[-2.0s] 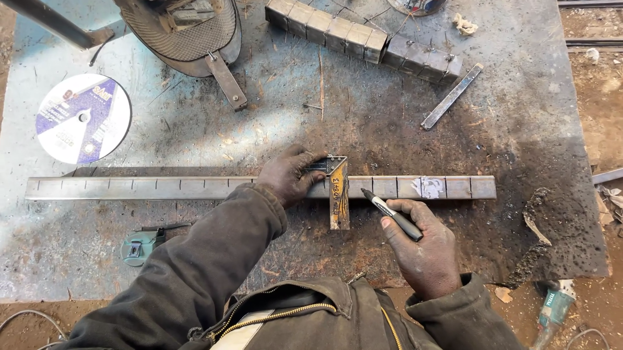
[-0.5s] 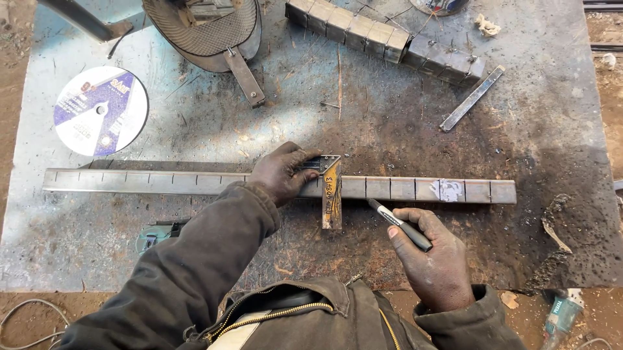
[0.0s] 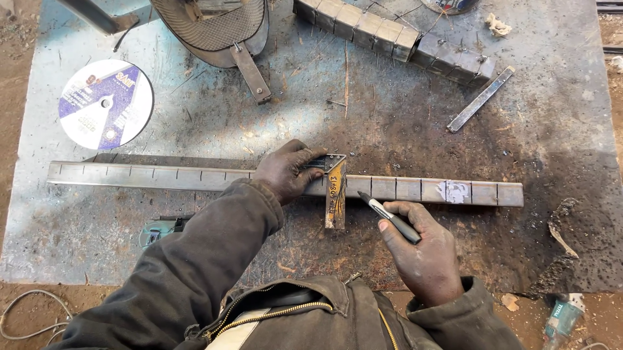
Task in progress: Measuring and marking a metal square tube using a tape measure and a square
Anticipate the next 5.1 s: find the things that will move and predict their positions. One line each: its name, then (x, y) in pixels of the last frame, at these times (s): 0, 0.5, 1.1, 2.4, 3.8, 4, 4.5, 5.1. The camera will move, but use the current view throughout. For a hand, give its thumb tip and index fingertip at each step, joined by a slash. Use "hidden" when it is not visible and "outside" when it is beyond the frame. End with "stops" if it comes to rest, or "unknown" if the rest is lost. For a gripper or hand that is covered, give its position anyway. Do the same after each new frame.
try square with yellow blade: (335, 186) (335, 185) (311, 184) (310, 183) (286, 184) (283, 180) (286, 179) (286, 184)
black and white marker pen: (389, 217) (370, 196) (383, 222) (342, 226) (338, 235) (316, 200) (301, 207) (315, 271)
left hand: (321, 173)/(325, 151) (323, 169)/(327, 147) (298, 171)/(301, 150) (295, 170)/(300, 150) (268, 168)/(274, 147) stops
right hand: (385, 225)/(384, 212) (365, 200)/(366, 186) (377, 229)/(378, 216) (335, 232)/(337, 224) (329, 245)/(331, 230) (308, 211)/(312, 196) (293, 216)/(297, 206) (308, 278)/(312, 260)

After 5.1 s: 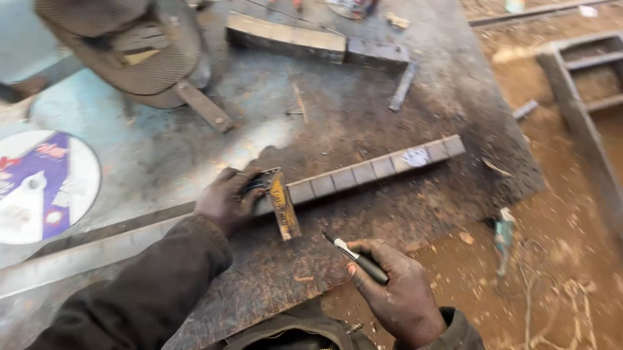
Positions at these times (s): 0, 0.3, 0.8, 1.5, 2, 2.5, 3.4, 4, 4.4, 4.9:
try square with yellow blade: (280, 198) (274, 198) (255, 205) (255, 205) (255, 207) (231, 212) (233, 212) (203, 222) stops
black and white marker pen: (355, 258) (348, 265) (326, 261) (290, 220) (279, 230) (291, 257) (251, 220) (292, 269) (276, 273) (288, 290)
left hand: (261, 191)/(258, 170) (253, 190)/(251, 170) (236, 196)/(235, 174) (234, 196)/(233, 175) (234, 198)/(234, 176) (209, 205)/(208, 183) (211, 203)/(210, 181) (181, 215)/(182, 191) stops
right hand: (352, 266)/(348, 250) (343, 276)/(342, 257) (322, 272)/(321, 254) (285, 229)/(287, 213) (274, 239)/(275, 223) (285, 267)/(284, 252) (243, 224)/(246, 208) (285, 278)/(284, 263) (270, 283)/(269, 267) (284, 304)/(283, 286)

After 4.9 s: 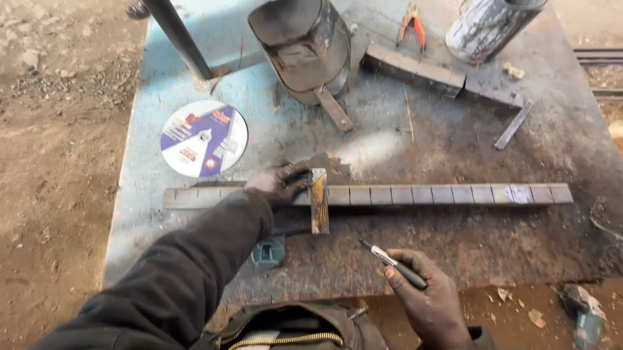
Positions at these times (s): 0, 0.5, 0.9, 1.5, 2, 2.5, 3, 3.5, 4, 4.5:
try square with yellow blade: (318, 195) (320, 199) (320, 192) (320, 197) (318, 196) (304, 197) (297, 197) (297, 197) (293, 197) (277, 197)
black and white marker pen: (392, 263) (395, 267) (366, 235) (355, 208) (342, 203) (354, 246) (342, 237) (319, 199) (327, 238) (340, 250)
left hand: (306, 185)/(308, 169) (308, 186)/(308, 169) (306, 183)/(307, 166) (305, 184)/(308, 167) (305, 184)/(308, 165) (291, 185)/(295, 168) (282, 184)/(288, 167) (284, 184)/(288, 165) (278, 185)/(286, 165) (262, 185)/(268, 167)
right hand: (387, 274)/(388, 260) (388, 273)/(389, 259) (360, 246)/(362, 233) (351, 214)/(353, 205) (337, 206)/(340, 196) (348, 250)/(349, 240) (337, 242)/(338, 233) (313, 200)/(319, 189) (320, 241)/(324, 235) (334, 255)/(335, 246)

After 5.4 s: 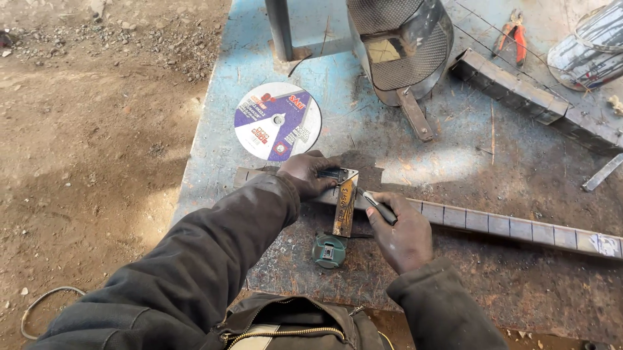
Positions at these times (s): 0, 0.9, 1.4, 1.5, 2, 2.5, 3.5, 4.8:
try square with yellow blade: (345, 197) (347, 199) (325, 197) (326, 194) (324, 196) (324, 195) (303, 191) (303, 191)
black and white marker pen: (377, 205) (437, 326) (385, 292) (381, 281) (372, 260) (350, 204) (341, 236) (323, 200)
left hand: (335, 181)/(344, 161) (335, 185)/(339, 166) (313, 177)/(322, 162) (313, 177)/(322, 162) (312, 180)/(321, 163) (315, 179)/(319, 162) (290, 176)/(296, 159) (291, 175)/(297, 157)
right hand: (371, 205)/(374, 193) (425, 331)/(432, 317) (379, 296)/(388, 283) (373, 288)/(382, 274) (365, 263)/(370, 252) (342, 201)/(349, 191) (334, 243)/(339, 232) (316, 198)/(323, 188)

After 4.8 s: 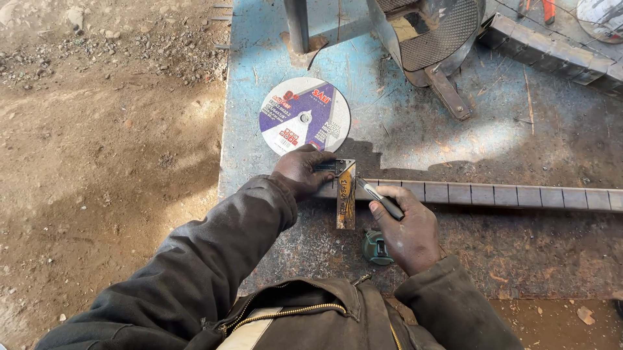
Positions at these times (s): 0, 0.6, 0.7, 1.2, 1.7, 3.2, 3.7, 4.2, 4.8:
try square with yellow blade: (346, 189) (325, 188) (323, 188) (321, 189) (322, 187) (368, 200) (350, 204) stops
black and white marker pen: (381, 198) (397, 227) (393, 228) (377, 220) (361, 199) (410, 243) (417, 250) (405, 241) (383, 217)
long marked square steel tube: (487, 195) (487, 195) (487, 195) (487, 195) (487, 195) (552, 196) (540, 197) stops
left hand: (332, 174)/(334, 154) (311, 175)/(312, 154) (310, 175)/(311, 154) (307, 175)/(310, 154) (309, 173)/(311, 152) (351, 186)/(356, 167) (331, 194)/(337, 176) stops
right hand: (374, 197)/(378, 186) (391, 236)/(394, 223) (388, 237)/(390, 224) (370, 228)/(372, 216) (354, 206)/(357, 192) (407, 250)/(409, 238) (412, 258)/(414, 244) (399, 250)/(401, 235) (375, 219)/(376, 207)

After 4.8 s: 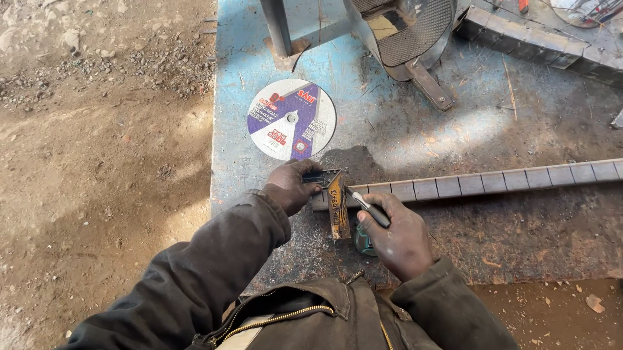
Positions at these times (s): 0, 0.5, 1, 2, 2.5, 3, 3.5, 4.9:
try square with yellow blade: (337, 199) (335, 199) (330, 202) (336, 213) (339, 218) (337, 216) (334, 214) (457, 252)
black and white marker pen: (368, 206) (397, 225) (414, 235) (401, 241) (377, 242) (352, 241) (324, 227) (515, 278)
long marked square steel tube: (526, 179) (526, 179) (526, 179) (526, 179) (526, 179) (526, 179) (526, 179) (559, 174)
left hand: (321, 187)/(322, 169) (319, 188)/(325, 165) (348, 171)/(329, 178) (343, 190)/(353, 178) (344, 195)/(355, 183) (342, 194)/(355, 182) (342, 194)/(354, 182) (435, 205)/(426, 207)
right hand: (359, 208)/(361, 197) (391, 236)/(392, 222) (408, 243)/(410, 230) (394, 250)/(396, 235) (371, 251)/(371, 235) (345, 251)/(344, 230) (325, 241)/(323, 229) (492, 304)/(490, 289)

